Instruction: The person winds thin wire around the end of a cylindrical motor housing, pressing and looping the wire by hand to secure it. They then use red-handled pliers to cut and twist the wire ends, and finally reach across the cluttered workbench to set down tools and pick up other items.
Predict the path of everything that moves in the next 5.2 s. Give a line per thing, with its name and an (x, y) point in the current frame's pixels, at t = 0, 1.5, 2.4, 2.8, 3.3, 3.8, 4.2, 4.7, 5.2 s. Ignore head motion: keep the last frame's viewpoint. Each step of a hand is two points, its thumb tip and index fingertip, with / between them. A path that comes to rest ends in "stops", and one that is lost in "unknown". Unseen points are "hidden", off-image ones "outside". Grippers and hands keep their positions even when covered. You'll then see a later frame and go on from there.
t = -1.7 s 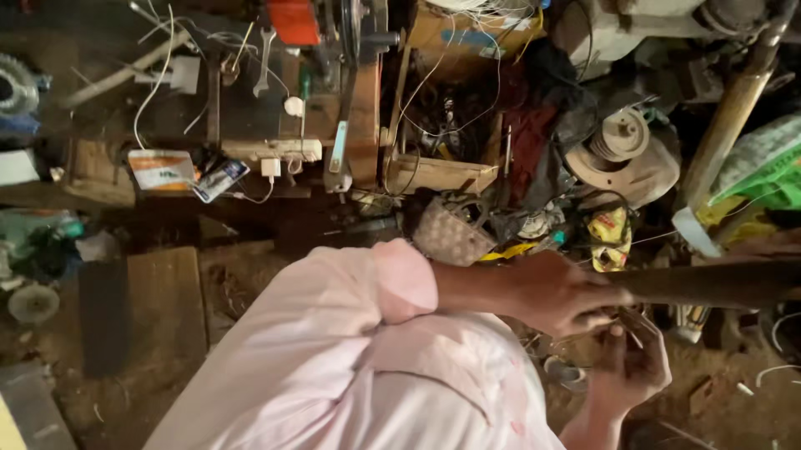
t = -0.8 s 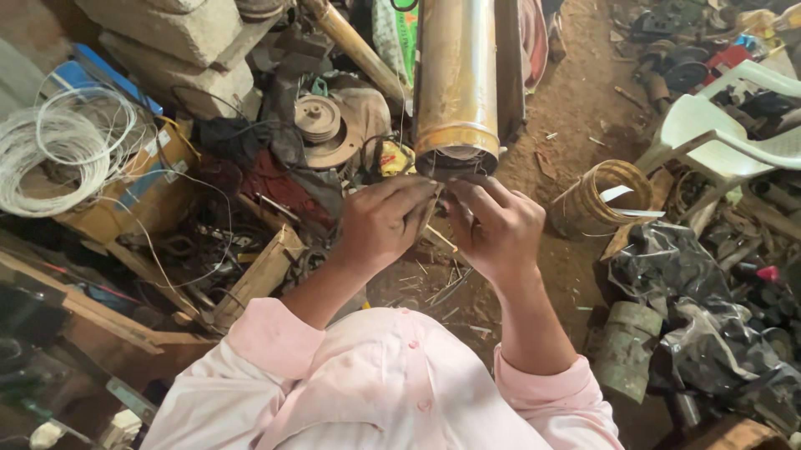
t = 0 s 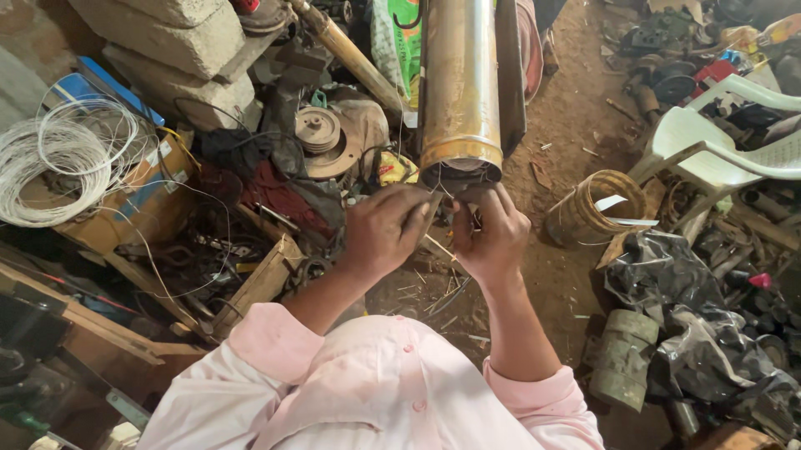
thin white motor lead wire: (443, 189) (450, 187) (463, 195) (458, 193) (457, 187) (455, 190) (454, 187) (452, 193) (458, 196)
left hand: (424, 204)/(430, 194) (439, 202)/(446, 186) (449, 201)/(451, 194) (440, 209)/(450, 191) (441, 212)/(446, 199) (438, 202)/(449, 183) (429, 215)/(440, 198) (436, 211)/(439, 190) (443, 200)/(443, 192)
right hand: (462, 200)/(463, 194) (466, 197)/(464, 190) (478, 213)/(489, 184) (466, 200)/(471, 180) (469, 189)/(468, 182) (463, 207)/(466, 197) (468, 196)/(465, 187) (463, 219)/(484, 187) (503, 204)/(508, 196)

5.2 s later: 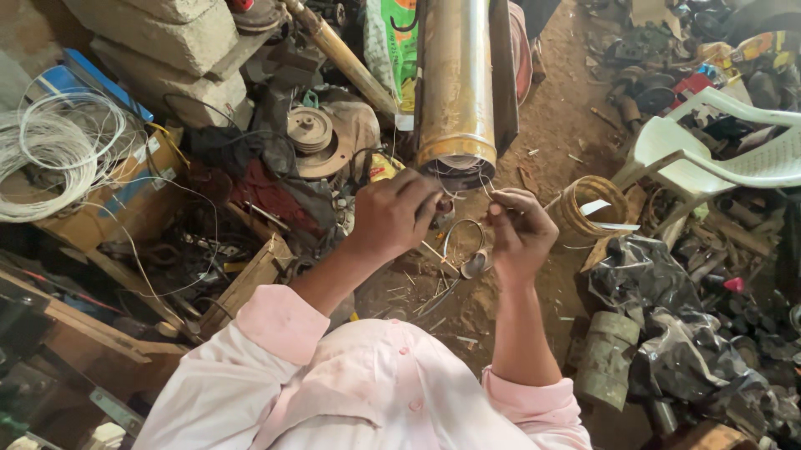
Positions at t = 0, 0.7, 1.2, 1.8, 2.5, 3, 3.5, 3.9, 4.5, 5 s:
flat metal blade with pale taped handle: (109, 404) (109, 404) (109, 404) (136, 413) (458, 270) (470, 295) (478, 271) (460, 266) (455, 210) (440, 213)
thin white motor lead wire: (451, 194) hidden hidden hidden (434, 190) (434, 190) (434, 190) (436, 197) (438, 208) (424, 211)
left hand: (436, 197)/(436, 189) (460, 161)/(455, 141) (176, 313)/(142, 312) (157, 416)/(163, 431) (383, 325)/(379, 288) (451, 270)/(452, 250) (409, 201)/(422, 184) (419, 202)/(433, 188) (423, 201)/(424, 197) (430, 203)/(430, 198)
right hand: (493, 203)/(499, 195) (480, 195)/(476, 186) (476, 223)/(469, 214) (399, 266)/(389, 263) (466, 275)/(442, 244) (470, 285)/(464, 288) (484, 266)/(490, 253) (471, 258)/(489, 241) (440, 215)/(464, 197) (429, 216)/(446, 202)

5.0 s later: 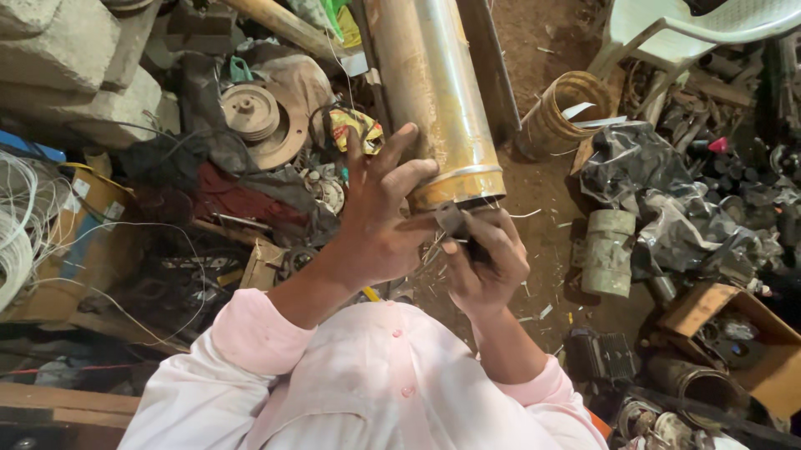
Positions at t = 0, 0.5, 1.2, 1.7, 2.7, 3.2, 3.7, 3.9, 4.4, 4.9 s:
flat metal blade with pale taped handle: (454, 226) (462, 235) (493, 248) (456, 230) (486, 309) (474, 265) (463, 229) (471, 229) (498, 286) (513, 273)
thin white motor lead wire: (438, 235) (430, 243) (457, 236) (443, 240) (460, 233) (461, 236) (435, 246) (447, 234) (466, 227) (455, 229)
left hand: (443, 224)/(443, 221) (440, 226)/(456, 221) (445, 223)/(446, 220) (451, 223)/(449, 221) (456, 215)/(445, 214) (447, 220)/(447, 219) (457, 224)/(452, 216) (457, 210)/(458, 204) (457, 213)/(444, 203) (452, 211)/(439, 208)
right hand: (446, 240)/(463, 218) (445, 232)/(472, 215) (470, 244)/(500, 223) (447, 239)/(468, 220) (481, 290)/(496, 281) (468, 274)/(494, 243) (462, 233)/(473, 218) (473, 235)/(491, 223) (490, 282)/(507, 264) (473, 277)/(507, 245)

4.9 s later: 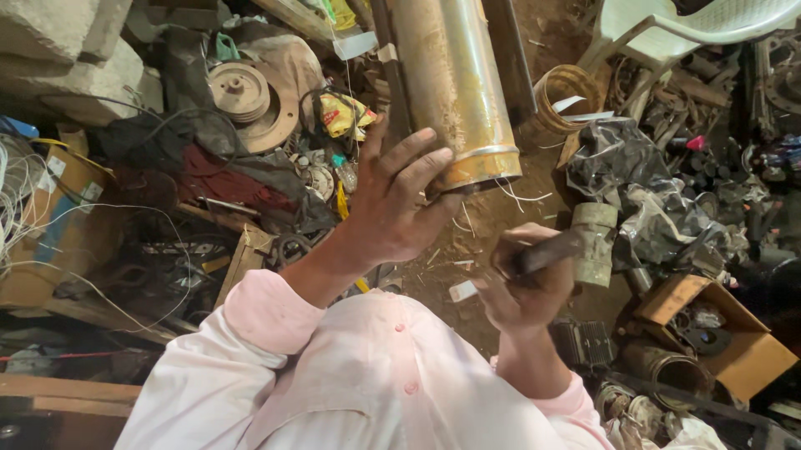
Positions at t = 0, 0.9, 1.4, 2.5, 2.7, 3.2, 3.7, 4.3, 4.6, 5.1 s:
flat metal blade with pale taped handle: (526, 260) (528, 247) (530, 246) (536, 244) (541, 279) (487, 291) (512, 294) (458, 221) (461, 232) (507, 259)
thin white motor lead wire: (466, 216) (458, 216) (463, 216) (448, 220) (465, 205) (465, 205) (463, 203) (461, 201) (461, 207) (449, 235)
left hand: (462, 198)/(450, 195) (456, 240)/(464, 222) (453, 241)/(449, 212) (425, 226)/(415, 212) (465, 292)/(452, 257) (469, 288)/(470, 278) (459, 240)/(473, 191) (411, 220)/(440, 211) (411, 226)/(443, 209) (417, 231)/(443, 215)
right hand: (482, 264)/(515, 233) (477, 232)/(509, 223) (477, 228)/(510, 228) (487, 225)/(515, 210) (492, 268)/(500, 242) (490, 292)/(487, 275) (524, 270)/(528, 253) (444, 233)/(472, 213) (444, 230)/(467, 218) (480, 250)/(507, 237)

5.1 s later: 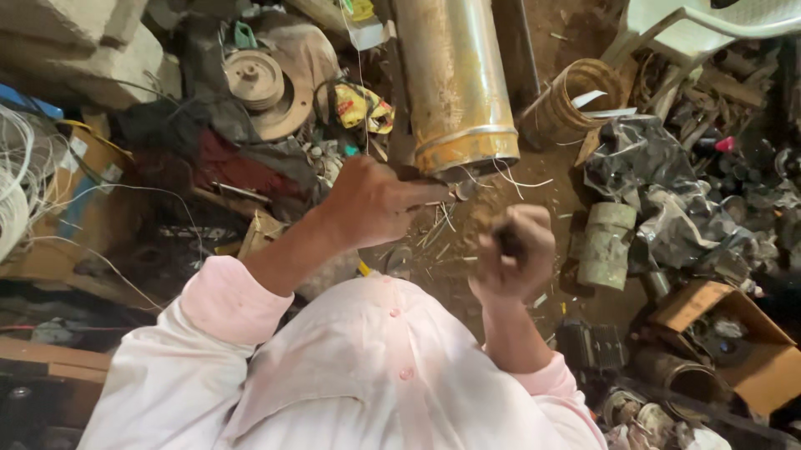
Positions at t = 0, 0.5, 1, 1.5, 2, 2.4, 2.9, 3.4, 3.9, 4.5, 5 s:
flat metal blade with pale taped handle: (506, 240) (444, 203) (480, 226) (443, 232) (448, 217) (472, 292) (502, 215) (542, 216) (575, 216) (529, 252) (445, 272)
thin white motor lead wire: (447, 215) (444, 196) (446, 219) (440, 215) (444, 224) (449, 215) (446, 217) (446, 216) (440, 217) (449, 217) (458, 221)
left hand: (417, 212)/(443, 196) (411, 207)/(439, 191) (401, 212)/(442, 195) (405, 216)/(448, 197) (412, 223)/(444, 196) (419, 207)/(446, 192) (404, 194)/(458, 187) (410, 184)/(449, 192) (415, 183)/(431, 190) (416, 189)/(447, 195) (440, 214)/(449, 202)
right hand: (478, 231)/(506, 217) (435, 207)/(454, 193) (465, 222)/(489, 204) (441, 233)/(455, 224) (432, 221)/(464, 206) (461, 254)/(474, 243) (450, 217)/(460, 201) (457, 214)/(455, 206) (454, 209)/(454, 204) (442, 287)/(463, 268) (438, 284)/(456, 263)

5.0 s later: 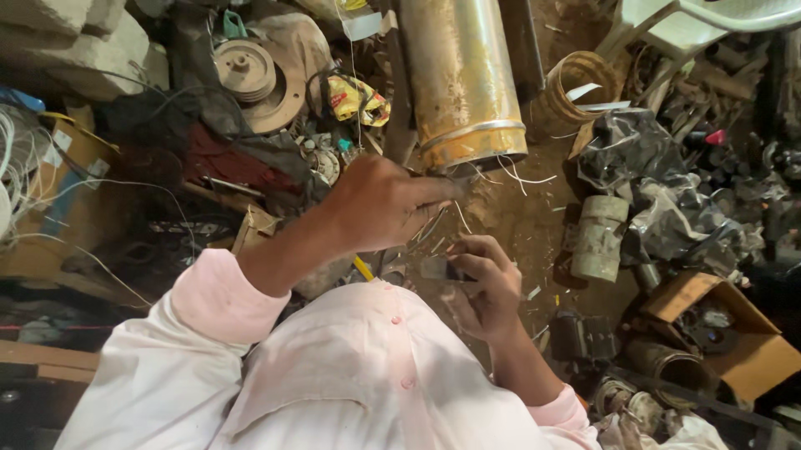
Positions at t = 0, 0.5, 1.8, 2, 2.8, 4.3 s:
flat metal blade with pale taped handle: (448, 269) (469, 226) hidden hidden (586, 266) (531, 177)
thin white motor lead wire: (462, 217) (476, 219) hidden hidden (432, 195) hidden
left hand: (443, 210)/(452, 198) (440, 233)/(463, 195) (410, 279)/(413, 254) (281, 274)/(281, 261) (457, 287)/(458, 260) (489, 181)/(507, 161)
right hand: (441, 281)/(459, 260) (462, 235)/(488, 219) (413, 310)/(413, 266) (321, 237)/(320, 232) (583, 280)/(581, 257) (510, 179)/(506, 175)

